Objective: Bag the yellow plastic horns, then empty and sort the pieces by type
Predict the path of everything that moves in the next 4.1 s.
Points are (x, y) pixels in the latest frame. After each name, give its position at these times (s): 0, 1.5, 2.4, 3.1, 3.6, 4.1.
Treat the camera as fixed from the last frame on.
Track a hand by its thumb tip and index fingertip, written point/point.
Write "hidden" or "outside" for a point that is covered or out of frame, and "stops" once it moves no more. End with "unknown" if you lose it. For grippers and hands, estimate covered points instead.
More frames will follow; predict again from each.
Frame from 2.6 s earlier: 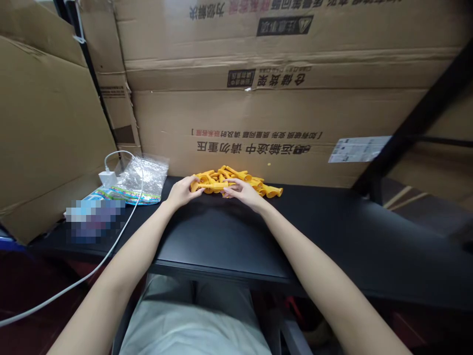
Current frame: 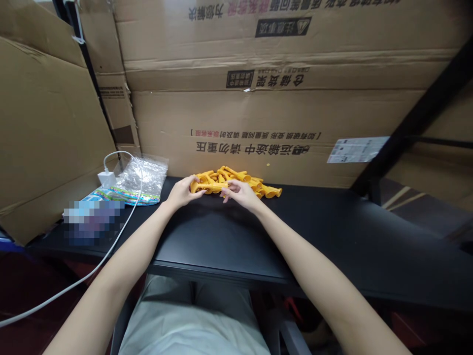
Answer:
pile of yellow plastic horns: (236, 180) (236, 180) (230, 181) (233, 182) (245, 183) (267, 186)
yellow plastic horn: (212, 185) (234, 167) hidden hidden hidden hidden
left hand: (204, 192)/(198, 184) (203, 195)/(204, 176) (203, 198)/(205, 195) (194, 180)/(194, 179) unknown
right hand: (220, 190)/(223, 188) (245, 169)/(246, 170) (233, 184)/(233, 171) (238, 186)/(239, 171) (248, 181)/(247, 169) (241, 186)/(237, 176)

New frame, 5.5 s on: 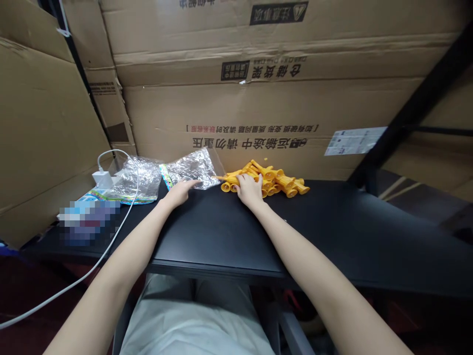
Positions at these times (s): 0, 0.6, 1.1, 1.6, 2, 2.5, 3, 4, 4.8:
clear plastic bag with colorful header: (191, 170) (192, 181) (183, 185) (183, 185) (187, 185) (190, 186) (194, 188) (192, 187) (215, 193)
yellow plastic horn: hidden hidden (210, 190) (209, 194) (207, 196) (205, 195) (203, 192) (205, 198) (196, 194)
left hand: (182, 191)/(200, 182) (180, 188)/(181, 182) (180, 190)/(170, 188) (181, 190)/(178, 188) (185, 186)/(181, 187) (190, 186)/(186, 190) (190, 185)/(190, 191) (205, 205)/(208, 182) (176, 186)/(180, 182)
right hand: (237, 184)/(235, 178) (240, 177)/(237, 170) (223, 192)/(216, 185) (220, 201)/(217, 194) (218, 201)/(214, 194) (214, 201)/(212, 193) (212, 197)/(212, 189) (202, 205)/(203, 185) (206, 202)/(205, 193)

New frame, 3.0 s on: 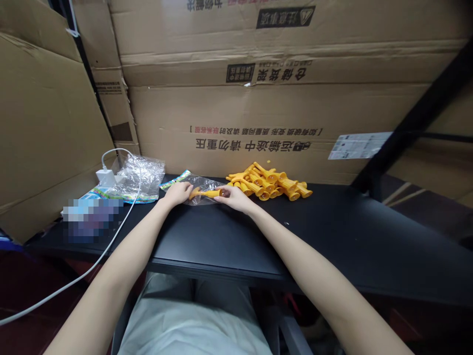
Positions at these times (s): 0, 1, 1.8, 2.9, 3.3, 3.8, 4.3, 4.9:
clear plastic bag with colorful header: (196, 188) (195, 187) (217, 194) (197, 192) (197, 192) (198, 192) (201, 197) (203, 197)
yellow plastic horn: (205, 193) (206, 199) (198, 194) (188, 197) (189, 197) (189, 197) (190, 201) (192, 203)
yellow plastic horn: hidden hidden hidden hidden hidden hidden (216, 192) (203, 195)
left hand: (192, 186)/(192, 191) (207, 206)/(210, 183) (178, 186)/(182, 182) (179, 187)/(183, 181) (185, 187)/(183, 180) (185, 188)/(185, 182) (190, 191)/(191, 184) (194, 188)/(193, 182)
right hand: (214, 198)/(214, 190) (204, 206)/(205, 185) (208, 203)/(207, 194) (242, 182)/(241, 179) (249, 193)/(252, 190) (246, 187)/(249, 185) (223, 197)/(222, 193) (212, 194)/(209, 190)

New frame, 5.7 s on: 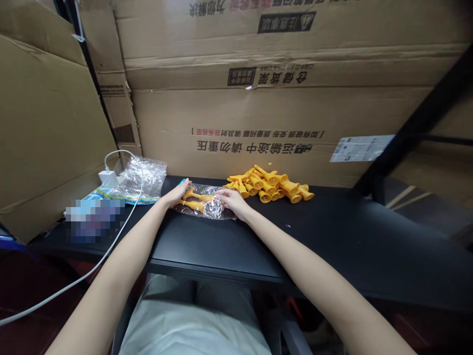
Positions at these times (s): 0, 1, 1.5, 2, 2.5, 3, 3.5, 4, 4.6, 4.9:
yellow plastic horn: (200, 196) (203, 195) (201, 195) (198, 195) (190, 191) (190, 190) (190, 190) (191, 191) (197, 195) (198, 195)
yellow plastic horn: hidden hidden hidden hidden hidden hidden (236, 175) (219, 199) (219, 195) (219, 194)
left hand: (188, 178)/(193, 181) (195, 186)/(199, 186) (198, 195)/(196, 188) (195, 194)/(193, 187) (188, 190)/(186, 185) (187, 191)/(186, 187) (188, 192)/(184, 188) (188, 192)/(184, 186) (193, 195)/(191, 188) (195, 196)/(193, 192)
right hand: (216, 196)/(216, 195) (204, 201)/(207, 194) (217, 183)/(217, 192) (224, 183)/(220, 182) (233, 196)/(223, 185) (235, 192)/(226, 186) (230, 178)/(232, 167) (225, 198)/(221, 193) (230, 200)/(228, 201) (229, 200)/(228, 201)

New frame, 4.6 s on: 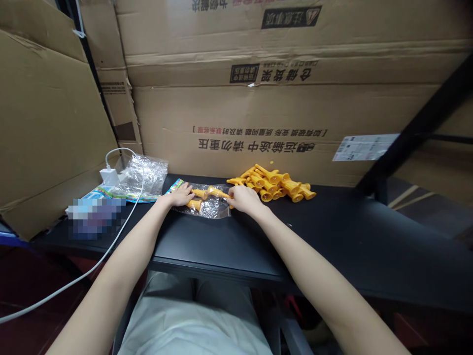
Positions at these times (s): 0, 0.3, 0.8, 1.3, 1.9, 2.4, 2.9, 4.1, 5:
yellow plastic horn: (220, 193) (220, 193) (212, 190) (210, 189) (205, 187) (201, 186) (198, 184) stops
left hand: (194, 194)/(191, 187) (196, 195)/(194, 190) (197, 195)/(194, 185) (198, 193)/(186, 181) (199, 194)/(189, 183) (196, 192)/(187, 183) (182, 189)/(180, 178) (178, 192)/(180, 184) (178, 191)/(181, 185)
right hand: (231, 199)/(229, 200) (230, 199)/(229, 200) (221, 193)/(219, 190) (223, 191)/(228, 189) (223, 193)/(224, 193) (215, 197)/(213, 194) (213, 199)/(210, 191) (202, 200)/(207, 196) (200, 195)/(201, 194)

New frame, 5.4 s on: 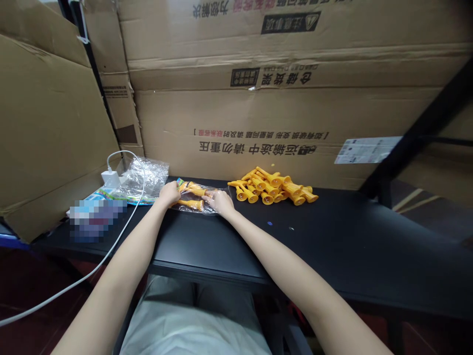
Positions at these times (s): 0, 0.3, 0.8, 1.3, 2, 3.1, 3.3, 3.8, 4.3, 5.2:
yellow plastic horn: hidden hidden hidden hidden hidden (242, 179) (251, 174) (219, 199) (207, 195) (207, 196)
left hand: (179, 194)/(179, 189) (174, 186)/(177, 185) (174, 186)/(177, 186) (190, 191)/(191, 183) (186, 188)/(185, 181) (184, 188)/(182, 182) (185, 188)/(183, 182) (189, 189)/(186, 183) (194, 188)/(191, 183) unknown
right hand: (204, 197)/(204, 196) (200, 196)/(203, 203) (195, 208)/(195, 207) (197, 200)/(195, 202) (228, 186)/(223, 188) (238, 181)/(239, 176) (242, 171)/(245, 172) (222, 202)/(213, 193) (208, 200)/(202, 192) (219, 197)/(215, 201)

